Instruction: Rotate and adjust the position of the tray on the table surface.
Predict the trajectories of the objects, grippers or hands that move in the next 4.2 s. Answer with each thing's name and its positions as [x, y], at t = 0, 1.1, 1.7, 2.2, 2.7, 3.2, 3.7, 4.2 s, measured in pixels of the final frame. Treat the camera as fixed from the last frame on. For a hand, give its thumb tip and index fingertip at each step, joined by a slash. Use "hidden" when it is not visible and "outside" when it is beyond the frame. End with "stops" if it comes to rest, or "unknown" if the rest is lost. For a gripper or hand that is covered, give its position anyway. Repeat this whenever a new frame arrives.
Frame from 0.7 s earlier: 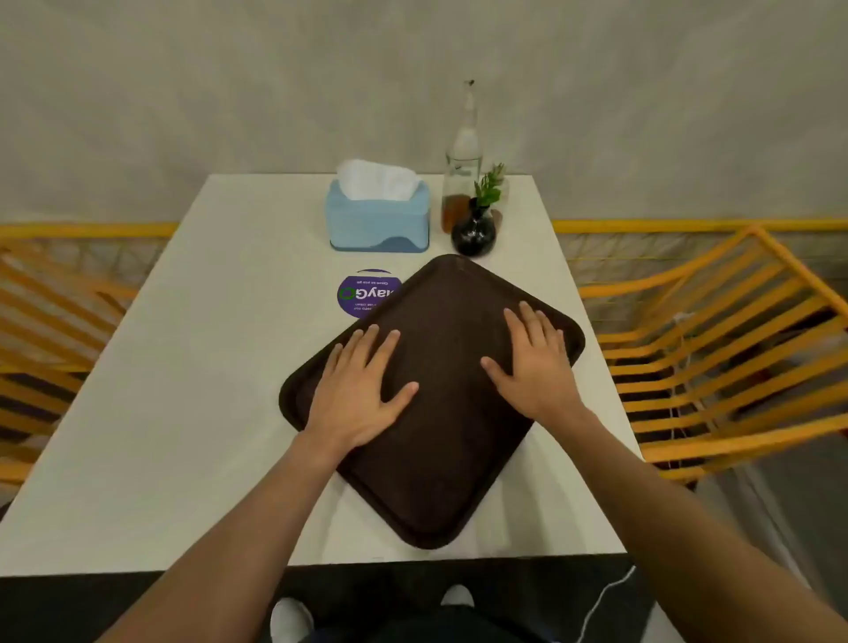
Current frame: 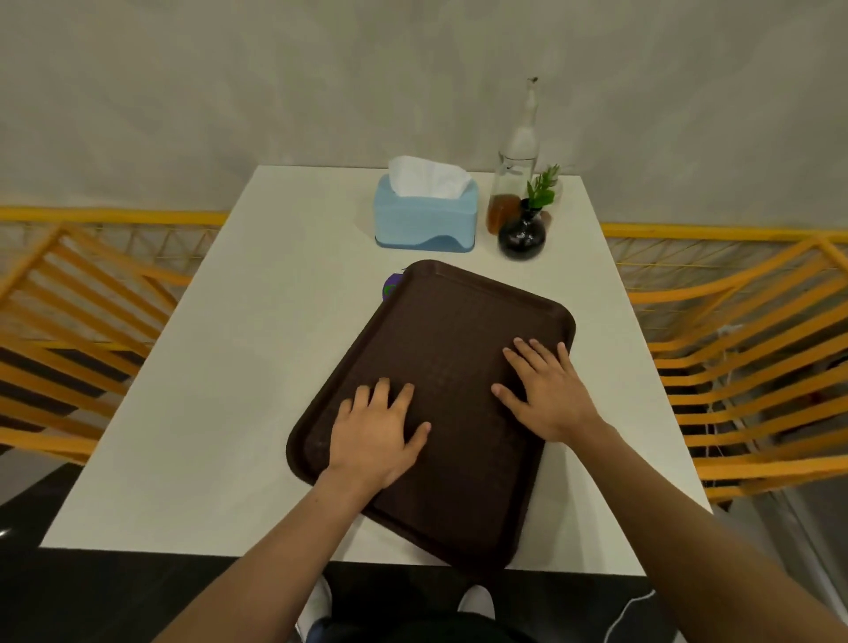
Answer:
dark brown plastic tray: [437, 402] [334, 374] [286, 369] [277, 356] [274, 365] [274, 362] [268, 367] [268, 351]
left hand: [426, 420]/[406, 383] [221, 384]/[217, 344] [181, 385]/[165, 347] [174, 360]/[162, 326] [164, 370]/[155, 334] [162, 367]/[158, 332] [166, 368]/[154, 330] [238, 276]/[222, 232]
right hand: [497, 381]/[508, 347] [406, 364]/[421, 338] [340, 379]/[379, 343] [318, 371]/[362, 333] [311, 382]/[357, 344] [311, 378]/[359, 342] [311, 378]/[358, 341] [382, 277]/[425, 252]

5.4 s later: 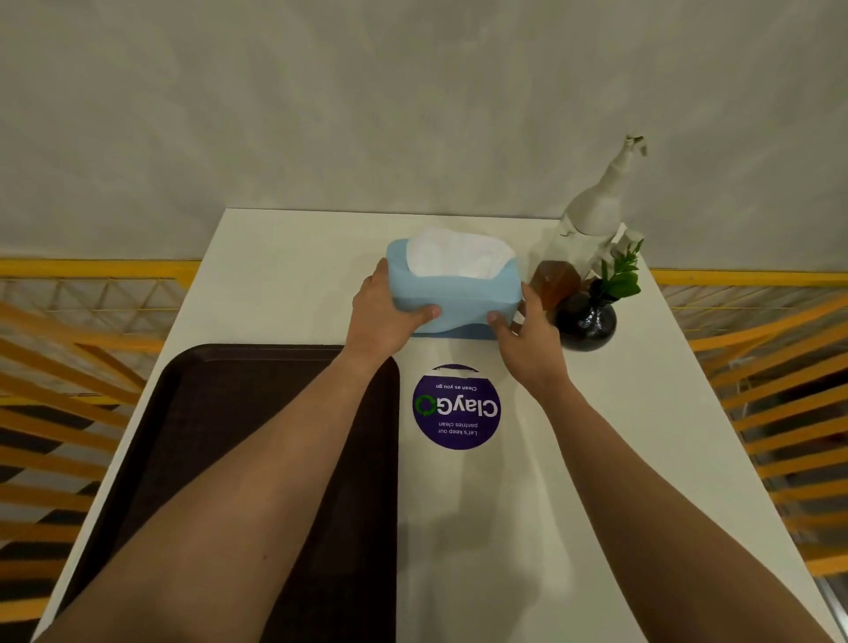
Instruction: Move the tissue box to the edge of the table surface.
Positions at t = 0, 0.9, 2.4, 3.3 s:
light blue tissue box: [453, 289] [220, 272] [262, 205] [263, 209]
left hand: [440, 308]/[406, 267] [204, 290]/[173, 247] [235, 233]/[218, 209] [236, 236]/[216, 212]
right hand: [493, 313]/[515, 283] [258, 291]/[296, 261] [281, 231]/[321, 204] [283, 231]/[319, 207]

